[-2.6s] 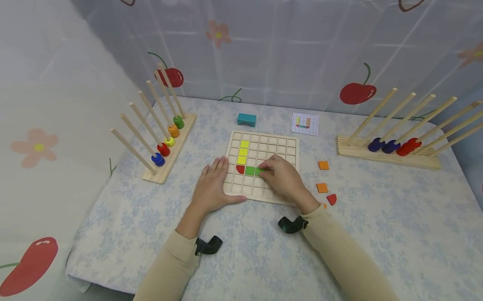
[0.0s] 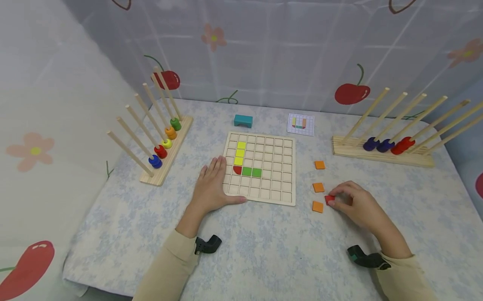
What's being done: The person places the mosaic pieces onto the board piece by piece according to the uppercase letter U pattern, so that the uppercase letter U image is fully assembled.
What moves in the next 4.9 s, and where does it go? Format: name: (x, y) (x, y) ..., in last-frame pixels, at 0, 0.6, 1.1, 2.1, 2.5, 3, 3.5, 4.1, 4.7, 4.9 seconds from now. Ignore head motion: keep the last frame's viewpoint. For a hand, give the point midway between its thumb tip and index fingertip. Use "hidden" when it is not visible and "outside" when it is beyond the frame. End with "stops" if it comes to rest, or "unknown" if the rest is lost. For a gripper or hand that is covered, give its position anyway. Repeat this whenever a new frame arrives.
red quarter-circle tile: (330, 199) (323, 192) (282, 174) (267, 172) stops
orange square tile: (318, 187) (318, 187) (318, 187) (318, 187) (318, 187) (317, 187) (317, 187) (318, 187) (305, 174) (289, 168)
right hand: (331, 200) (323, 193) (283, 176) (266, 175) (267, 177) (295, 180) (318, 186) (318, 187) (304, 176) (289, 170)

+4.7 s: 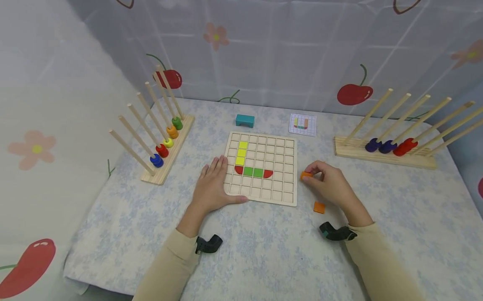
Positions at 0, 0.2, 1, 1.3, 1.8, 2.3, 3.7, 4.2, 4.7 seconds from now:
orange square tile: (306, 175) (290, 169) (269, 163) stops
orange square tile: (321, 165) (321, 165) (321, 165) (321, 165) (320, 165) (319, 165) (306, 159) (277, 155) (270, 155)
right hand: (306, 176) (290, 171) (269, 164) (270, 166) (298, 165) (321, 165) (308, 160) (278, 156) (271, 155)

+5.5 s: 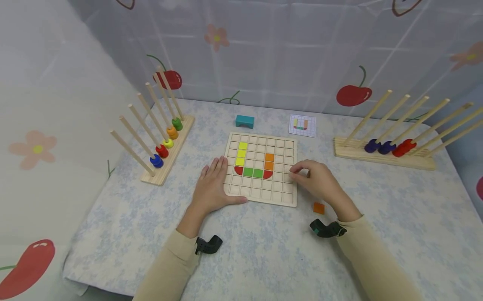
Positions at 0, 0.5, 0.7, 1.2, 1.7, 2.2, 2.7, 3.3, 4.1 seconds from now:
orange square tile: (318, 208) (318, 208) (318, 208) (319, 208) (319, 207) (321, 191) (305, 158) (275, 150) (270, 150)
right hand: (292, 175) (316, 192) (320, 199) (320, 204) (318, 208) (321, 192) (305, 159) (276, 148) (272, 149)

